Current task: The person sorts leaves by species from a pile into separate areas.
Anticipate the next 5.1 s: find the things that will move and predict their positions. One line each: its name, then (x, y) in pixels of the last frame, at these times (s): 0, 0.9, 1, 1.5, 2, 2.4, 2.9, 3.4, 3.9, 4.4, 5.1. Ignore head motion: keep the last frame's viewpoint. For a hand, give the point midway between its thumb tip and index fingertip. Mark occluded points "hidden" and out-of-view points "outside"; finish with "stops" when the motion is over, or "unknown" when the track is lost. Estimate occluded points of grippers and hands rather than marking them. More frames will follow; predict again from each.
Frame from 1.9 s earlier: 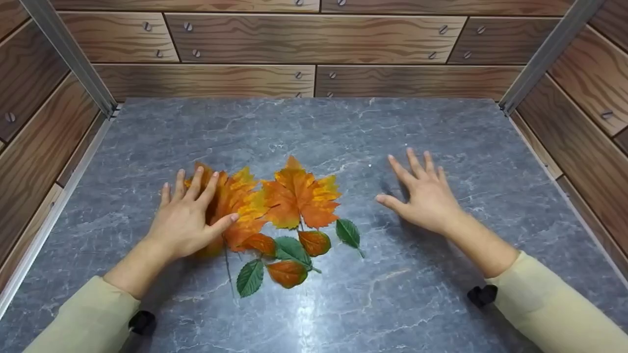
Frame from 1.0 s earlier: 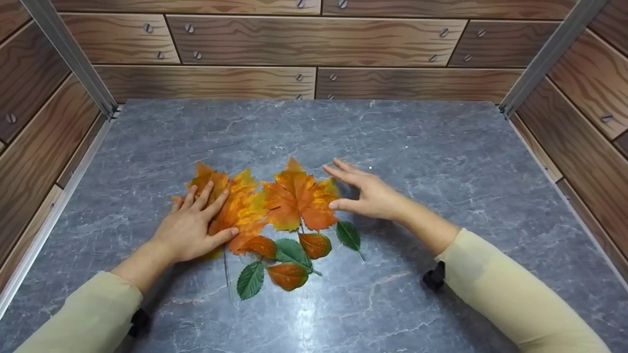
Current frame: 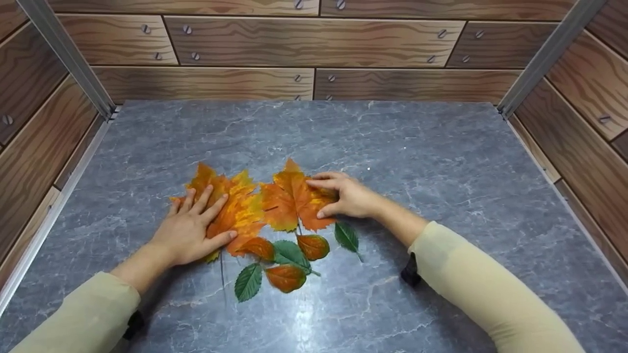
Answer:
large orange maple leaf: (294, 199) (296, 185) (298, 183) (309, 156) (369, 131) (387, 146) stops
right hand: (321, 203) (322, 189) (323, 185) (334, 156) (393, 122) (420, 142) (414, 150) (416, 155) (398, 176) (392, 176) unknown

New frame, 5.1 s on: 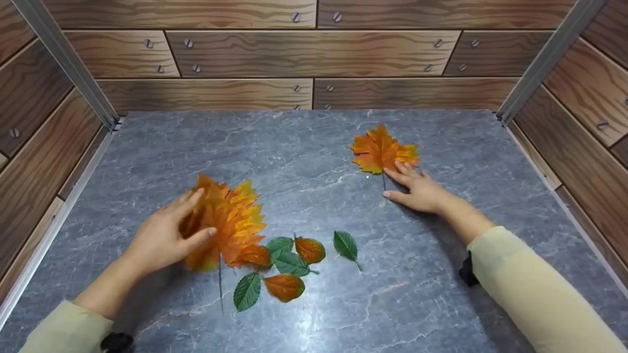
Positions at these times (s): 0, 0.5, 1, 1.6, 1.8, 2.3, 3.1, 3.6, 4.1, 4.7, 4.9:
large orange maple leaf: (222, 225) (222, 225) (220, 227) (221, 227) (221, 225) (223, 212) (261, 144) (305, 134) (320, 139) (321, 149) (321, 152)
left hand: (222, 212) (208, 224) (214, 229) (219, 231) (222, 230) (231, 223) (260, 163) (304, 148) (322, 152) (324, 162) (323, 165)

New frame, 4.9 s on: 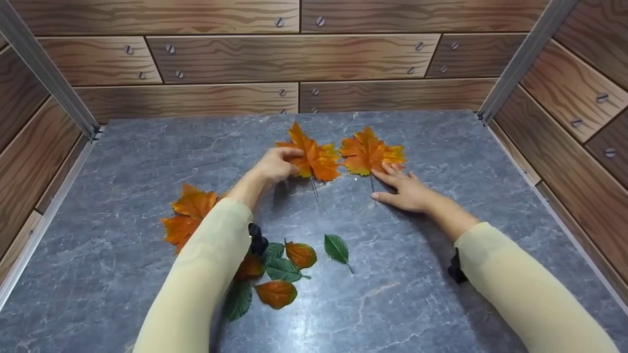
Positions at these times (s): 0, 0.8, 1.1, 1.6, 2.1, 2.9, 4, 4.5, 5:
large orange maple leaf: (191, 213) (191, 213) (191, 213) (191, 213) (191, 213) (191, 213) (209, 221) stops
left hand: (311, 169) (307, 168) (307, 165) (287, 158) (262, 154) (194, 204) (197, 226) (201, 231) (202, 233)

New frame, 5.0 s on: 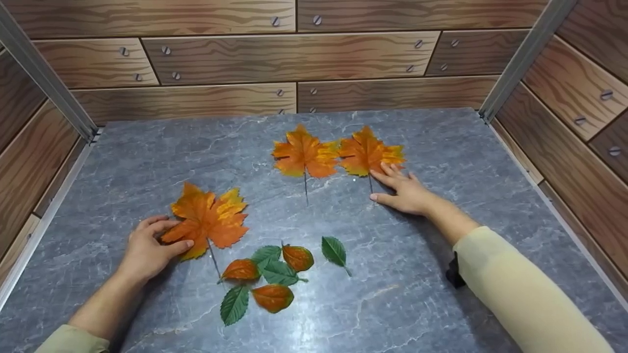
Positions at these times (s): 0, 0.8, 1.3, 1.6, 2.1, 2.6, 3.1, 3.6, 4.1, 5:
large orange maple leaf: (206, 221) (193, 211) (186, 204) (177, 188) (177, 166) (204, 145) (229, 137) (238, 143) (235, 152) (235, 159)
left hand: (200, 236) (191, 225) (180, 211) (165, 192) (160, 167) (200, 156) (224, 146) (234, 152) (231, 160) (232, 167)

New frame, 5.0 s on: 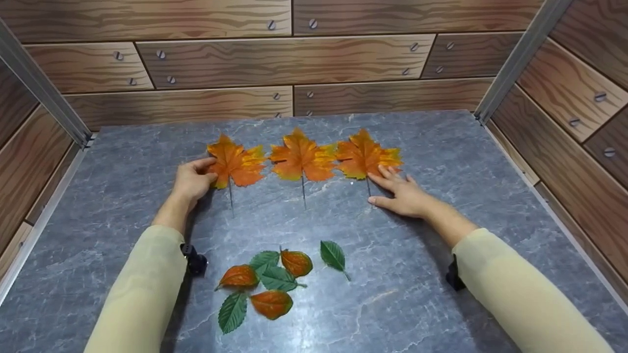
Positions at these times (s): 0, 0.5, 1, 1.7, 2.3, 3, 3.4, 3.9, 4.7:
small orange oval leaf: (239, 277) (239, 277) (239, 277) (239, 277) (239, 277) (240, 278) (218, 248) (195, 225) (196, 227)
left hand: (229, 171) (230, 172) (227, 171) (222, 180) (252, 260) (252, 275) (233, 251) (210, 225) (210, 227)

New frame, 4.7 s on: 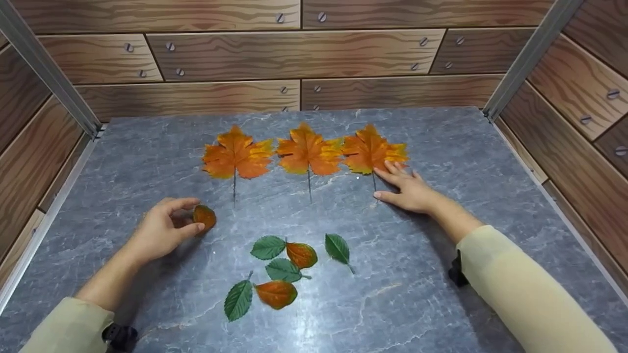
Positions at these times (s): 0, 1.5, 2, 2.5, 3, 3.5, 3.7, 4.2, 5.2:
small orange oval leaf: (302, 255) (302, 255) (302, 255) (302, 255) (302, 255) (306, 256) (307, 251) (279, 221) (236, 215)
left hand: (217, 218) (224, 243) stops

